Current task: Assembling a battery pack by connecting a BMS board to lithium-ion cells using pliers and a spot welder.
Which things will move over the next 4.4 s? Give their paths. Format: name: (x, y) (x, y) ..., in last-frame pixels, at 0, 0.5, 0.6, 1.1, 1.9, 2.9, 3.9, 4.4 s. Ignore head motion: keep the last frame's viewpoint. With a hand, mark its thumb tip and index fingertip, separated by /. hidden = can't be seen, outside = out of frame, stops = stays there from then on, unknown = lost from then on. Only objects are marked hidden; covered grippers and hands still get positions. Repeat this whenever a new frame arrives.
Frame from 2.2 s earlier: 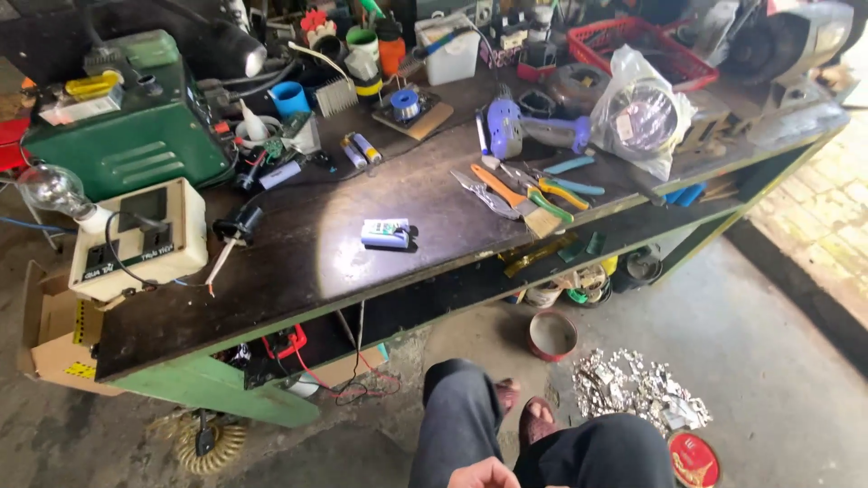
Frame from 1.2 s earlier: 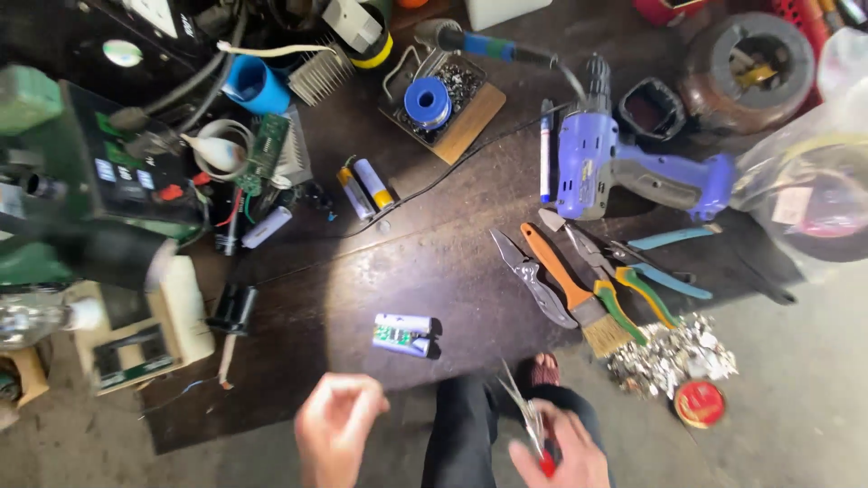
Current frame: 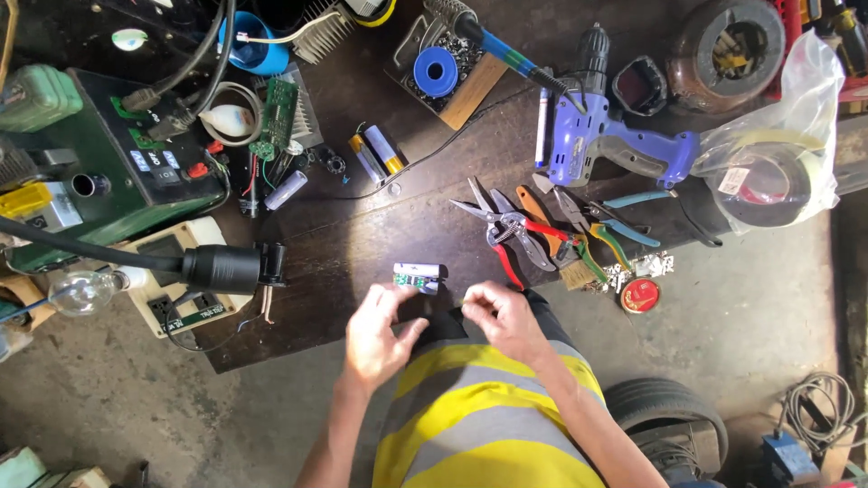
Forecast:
purple battery pack with green BMS board: (416, 278) (417, 276) (416, 280) (416, 341) (410, 354) (397, 351) (387, 358) (386, 357)
left hand: (425, 322)/(417, 291) (417, 291)/(416, 264) (418, 300)/(413, 269) (425, 369)/(422, 326) (398, 364)/(406, 331) (388, 356)/(398, 336) (373, 356)/(394, 341) (372, 355)/(397, 341)
right hand: (465, 307)/(465, 308) (450, 276)/(449, 278) (450, 277)/(449, 279) (434, 321)/(439, 323) (434, 346)/(439, 341) (418, 355)/(422, 347) (400, 354)/(398, 350) (397, 351)/(395, 346)

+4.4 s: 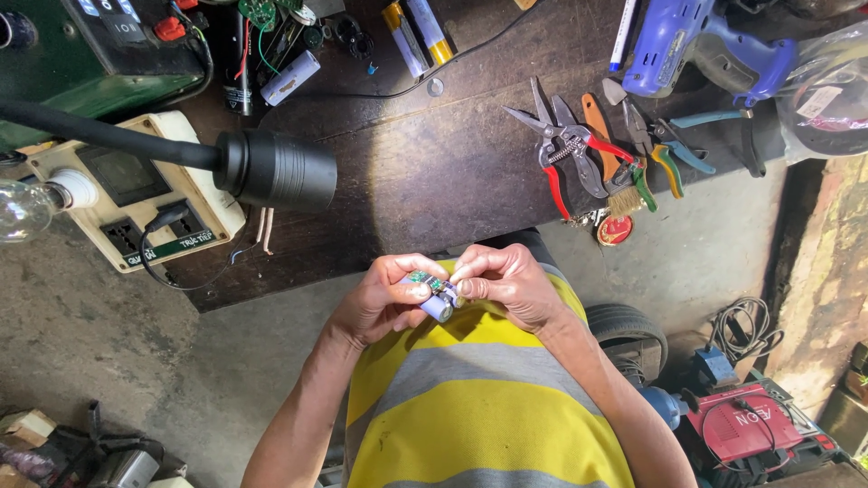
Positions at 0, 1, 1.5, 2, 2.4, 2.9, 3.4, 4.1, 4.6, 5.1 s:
left hand: (424, 293)/(449, 276) (434, 294)/(444, 270) (443, 310)/(451, 284) (442, 315)/(450, 291) (440, 287)/(445, 285) (435, 272)/(433, 268) (431, 273)/(437, 274) (429, 305)/(435, 276) (430, 310)/(436, 284) (429, 311)/(435, 287)
right hand: (456, 287)/(453, 281) (456, 277)/(462, 274) (458, 304)/(464, 284) (456, 305)/(454, 291) (449, 298)/(452, 285) (463, 283)/(448, 275) (456, 291)/(448, 276) (464, 299)/(459, 286) stops

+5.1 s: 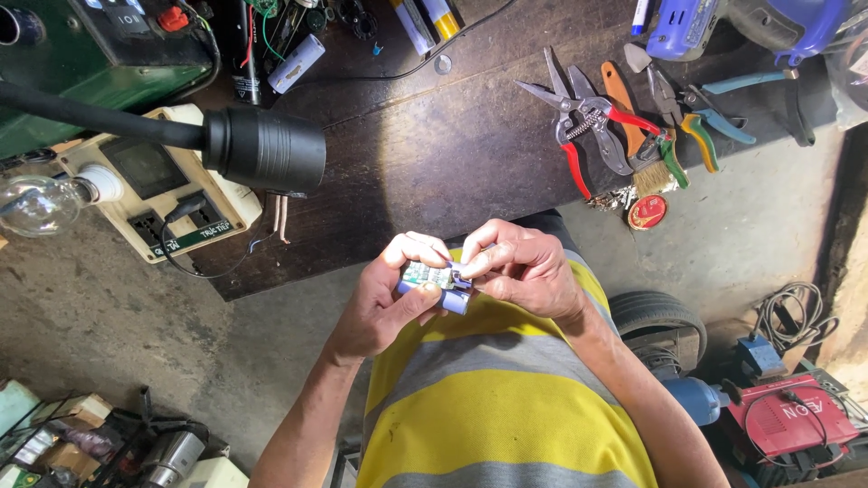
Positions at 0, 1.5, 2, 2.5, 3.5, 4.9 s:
purple battery pack with green BMS board: (435, 285) (433, 243) (428, 258) (428, 263) (437, 265) (441, 234)
red-handled snips: (578, 115) (578, 115) (578, 115) (578, 115) (578, 115) (611, 221)
left hand: (437, 294)/(443, 270) (450, 250)/(433, 219) (441, 268)/(426, 237) (442, 276)/(426, 248) (435, 277)/(427, 255) (439, 234)/(444, 216)
right hand: (474, 284)/(469, 271) (450, 239)/(451, 212) (459, 236)/(453, 220) (456, 246)/(450, 230) (459, 247)/(466, 242) (576, 248)/(589, 214)

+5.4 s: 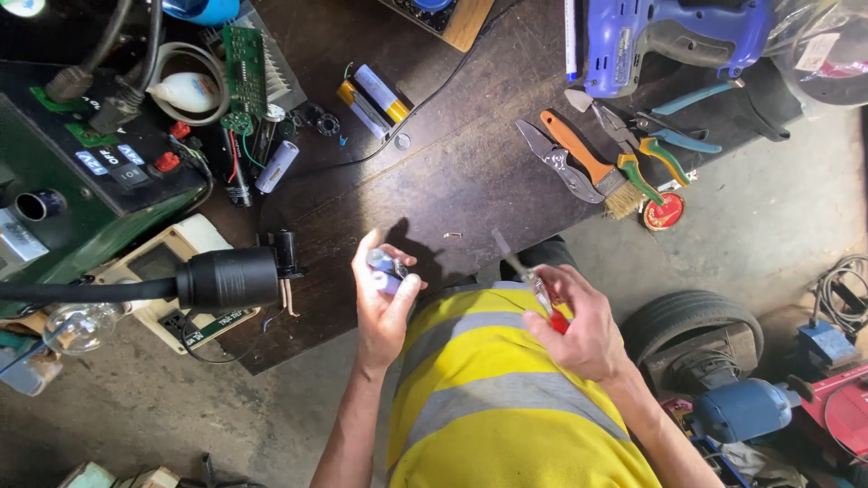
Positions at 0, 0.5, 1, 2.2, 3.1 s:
purple battery pack with green BMS board: (387, 272) (399, 280) (409, 281) (426, 266) (431, 254)
red-handled snips: (537, 289) (493, 300) (489, 302) (494, 290) (504, 278)
left hand: (412, 280)/(378, 242) (424, 284)/(390, 259) (434, 288)/(403, 260) (447, 272)/(422, 237) (453, 259)/(429, 225)
right hand: (524, 314)/(531, 277) (506, 316)/(509, 291) (500, 316)/(503, 291) (505, 301)/(505, 283) (518, 283)/(520, 276)

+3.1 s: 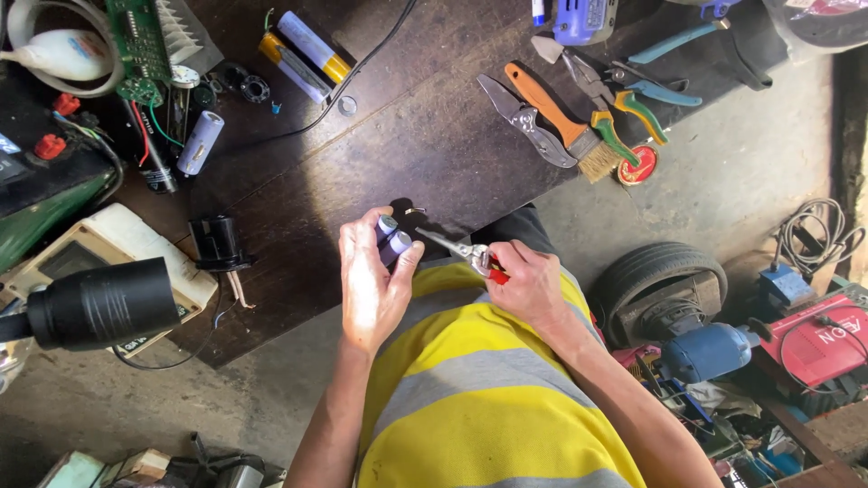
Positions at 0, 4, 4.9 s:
purple battery pack with green BMS board: (392, 240) (358, 216) (355, 237)
red-handled snips: (476, 256) (469, 169) (469, 169)
left hand: (417, 244)/(387, 207) (387, 210)/(339, 199) (370, 234)/(325, 225)
right hand: (491, 262)/(491, 254) outside (337, 300)/(323, 290)

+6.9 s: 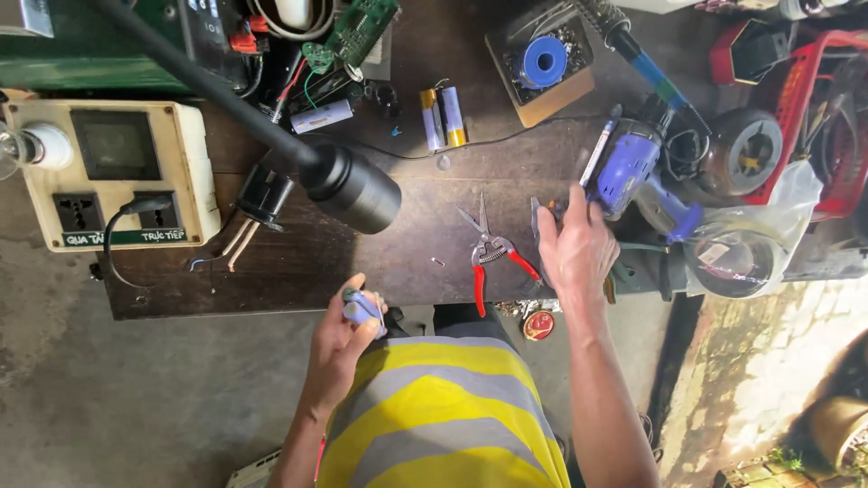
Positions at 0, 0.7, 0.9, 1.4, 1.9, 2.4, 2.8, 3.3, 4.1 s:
purple battery pack with green BMS board: (364, 312) (373, 303) (375, 294) (368, 287) (379, 295) (389, 300) (392, 301) (385, 295) (382, 298)
black-handled screwdriver: (481, 214) (508, 148) stops
small metal strip: (437, 260) (433, 258) (432, 257) (431, 282) (429, 309) (428, 314) (424, 315) (420, 322) (413, 326)
left hand: (372, 323)/(361, 277) (405, 314)/(391, 281) (406, 303)/(393, 274) (392, 301)/(384, 266) (417, 309)/(401, 275) (429, 317)/(417, 289) (423, 307)/(416, 293) (418, 309)/(409, 292) (415, 309)/(408, 294)
right hand: (543, 211)/(574, 187) (431, 256)/(437, 259) (441, 257)/(439, 261) (428, 256)/(432, 261) (431, 318)/(442, 289) (425, 326)/(451, 303) (424, 322)/(427, 318) (428, 323)/(423, 325) (419, 330)/(417, 334)

